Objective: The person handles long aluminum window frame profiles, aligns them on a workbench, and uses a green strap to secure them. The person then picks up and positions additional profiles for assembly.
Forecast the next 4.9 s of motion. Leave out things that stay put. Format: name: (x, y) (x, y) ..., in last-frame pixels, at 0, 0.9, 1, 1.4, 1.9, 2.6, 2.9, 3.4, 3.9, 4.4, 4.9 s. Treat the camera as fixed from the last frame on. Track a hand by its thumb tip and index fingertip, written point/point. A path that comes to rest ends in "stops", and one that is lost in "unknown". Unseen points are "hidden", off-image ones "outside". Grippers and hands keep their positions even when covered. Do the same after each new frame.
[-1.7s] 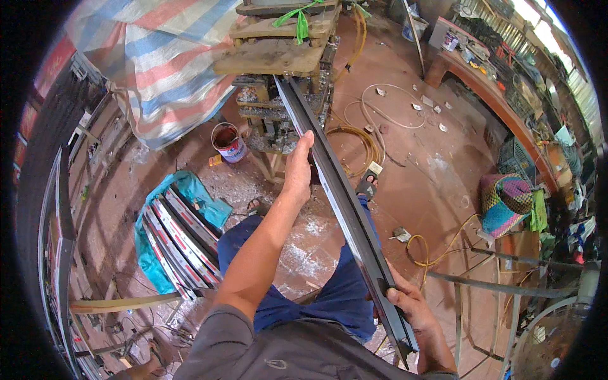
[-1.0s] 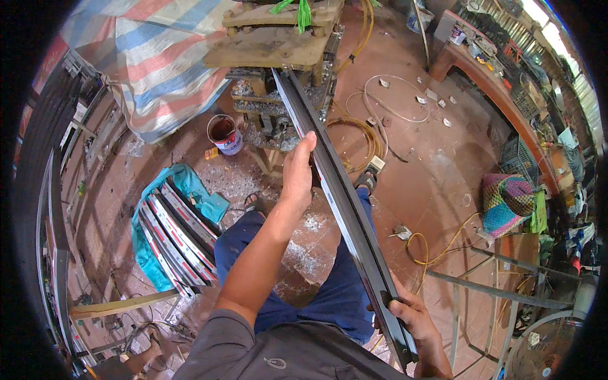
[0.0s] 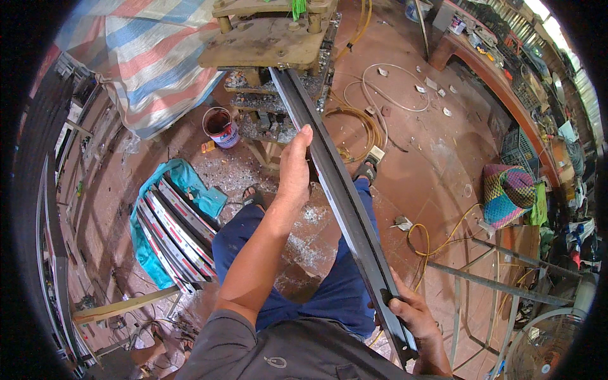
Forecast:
short dark aluminum profile with white label film: (340, 194) (357, 228) (349, 233) (356, 229) (381, 283) (293, 305) (246, 273) (177, 267) (183, 266) (170, 250) (172, 243)
left hand: (305, 127)/(318, 136) (290, 249)/(302, 252) (287, 267)/(294, 268) (296, 259)/(299, 260) (304, 265)/(305, 262) (290, 284)/(316, 275) (217, 254)/(242, 248) (171, 258)/(183, 257) (191, 272)/(194, 270) (182, 251)/(173, 253) (259, 289)/(263, 290)
right hand: (391, 303)/(388, 271) (394, 300)/(390, 262) (398, 306)/(390, 263) (401, 296)/(390, 267) (417, 340)/(403, 317) (344, 331)/(325, 293) (325, 282)/(315, 263) (389, 240)/(384, 240) (387, 232)/(384, 233) (381, 228)/(380, 231) (369, 226)/(369, 228)

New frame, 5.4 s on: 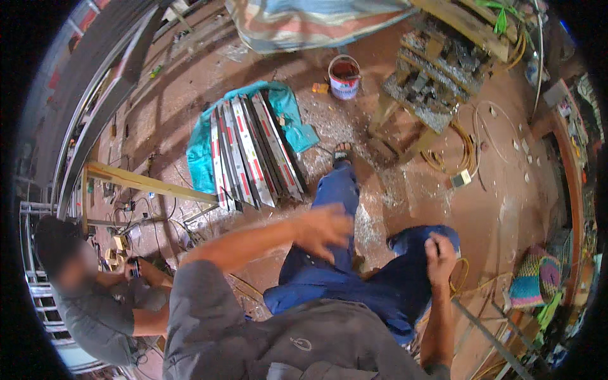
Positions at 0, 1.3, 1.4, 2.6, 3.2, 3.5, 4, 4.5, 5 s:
left hand: (331, 261)/(346, 243) (351, 175)/(345, 170) (353, 174)/(346, 168) (531, 230)/(526, 224) (493, 337)/(491, 330) (453, 371)/(453, 363) outside outside outside
right hand: (434, 240)/(437, 235) (442, 233)/(444, 237) (445, 232)/(446, 237) (395, 310)/(384, 304) (376, 327)/(371, 320) outside (296, 368)/(304, 367) outside/(281, 374) outside

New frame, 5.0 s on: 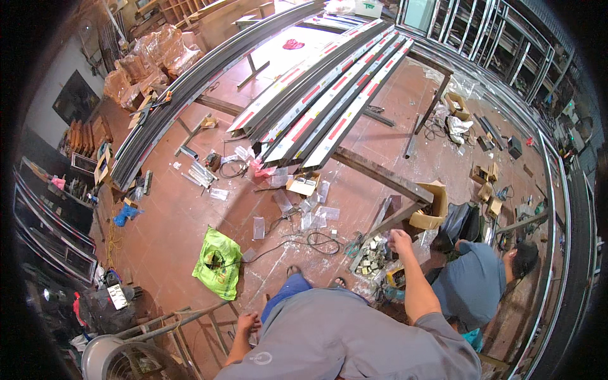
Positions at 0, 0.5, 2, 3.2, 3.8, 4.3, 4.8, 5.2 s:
long dark aluminum profile with white label film: (369, 93) (369, 93) (420, 98) (346, 57) (358, 108) (372, 123) (379, 115) (374, 112)
left hand: (256, 312)/(257, 314) (247, 162)/(243, 154) (286, 188)/(280, 175) (181, 48)/(188, 51) (188, 189)/(202, 187) (259, 217)/(272, 217) (282, 247)/(282, 256) (267, 283)/(270, 289)
right hand: (392, 232)/(390, 233) (358, 163)/(360, 163) (414, 159)/(421, 165) (439, 110)/(458, 105) (388, 85)/(384, 88) (385, 102)/(384, 105) (381, 105)/(385, 108) (379, 107)/(387, 110)

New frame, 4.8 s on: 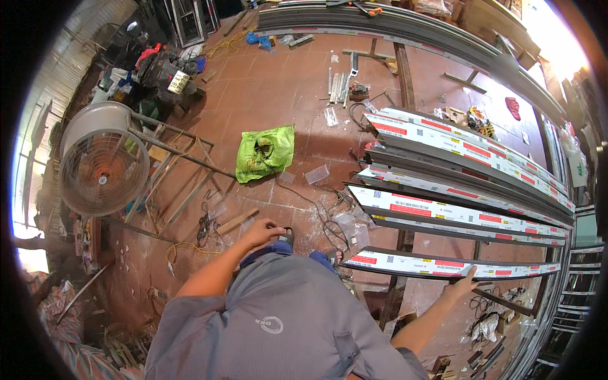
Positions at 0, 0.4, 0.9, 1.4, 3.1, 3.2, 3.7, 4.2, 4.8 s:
long black rubber seal strip: (321, 218) (321, 218) (321, 218) (312, 207) (278, 142) (252, 130) (289, 198) (268, 212) (296, 243)
left hand: (282, 230)/(276, 231) (248, 225)/(246, 228) (249, 199)/(248, 199) (285, 190)/(283, 189) unknown
right hand: (478, 266)/(478, 268) (474, 266)/(476, 272) (367, 304)/(365, 304) (255, 248)/(257, 253) (322, 323)/(320, 316) (320, 324)/(317, 318) (282, 190)/(273, 183) (262, 211)/(265, 208) (299, 275)/(303, 268)

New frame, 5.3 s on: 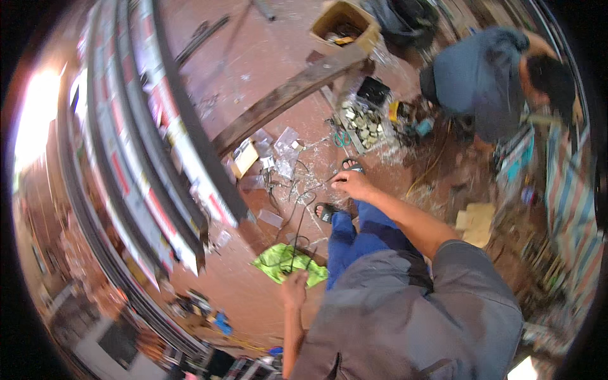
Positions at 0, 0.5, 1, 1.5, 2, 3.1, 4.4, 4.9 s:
long black rubber seal strip: (302, 218) (300, 201) (301, 201) (297, 251) (240, 282) (212, 281) (230, 270) (255, 273)
green-handled scissors: (338, 135) (346, 131) (335, 158) (331, 231) (291, 266) (284, 187) (185, 179) (152, 172)
left hand: (305, 274)/(306, 277) (297, 275)/(300, 280) (301, 275)/(303, 280) (286, 276)/(286, 274) (240, 293)/(243, 286) (232, 241)/(239, 235) (255, 253)/(264, 256) (281, 280)/(292, 281)
right hand: (333, 187)/(335, 183) (342, 141)/(353, 130) (333, 158)/(338, 154) (327, 255)/(328, 228) (304, 310)/(291, 268) (291, 229)/(281, 195) (185, 207)/(185, 173) (153, 191)/(151, 172)

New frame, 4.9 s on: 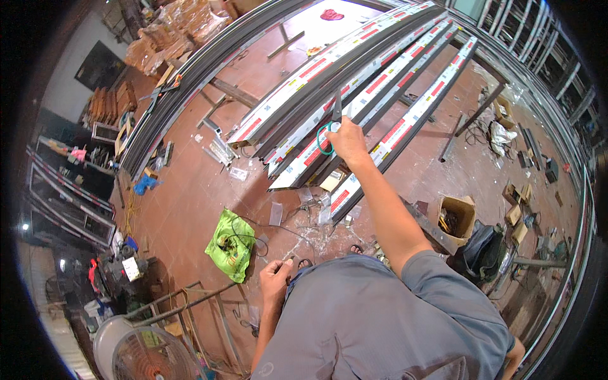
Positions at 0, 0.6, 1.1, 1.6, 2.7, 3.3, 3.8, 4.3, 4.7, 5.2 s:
long black rubber seal strip: (285, 237) (280, 244) (301, 257) (317, 237) (313, 222) (313, 221) (315, 220) (314, 220) (317, 219) (319, 224)
left hand: (289, 261)/(290, 269) (262, 251)/(266, 252) (290, 235)/(292, 238) (314, 222)/(317, 221) (320, 233)/(320, 233) (320, 229)/(320, 229) (324, 229)/(322, 231) (326, 230)/(324, 231) (328, 230)/(327, 231) (329, 228)/(327, 226)
right hand: (328, 133)/(340, 127) (323, 145)/(336, 142) (341, 207)/(339, 209) (324, 215)/(326, 219) (331, 229)/(326, 230) (335, 232)/(328, 231) (339, 232)/(336, 230) (340, 219)/(338, 226) stops

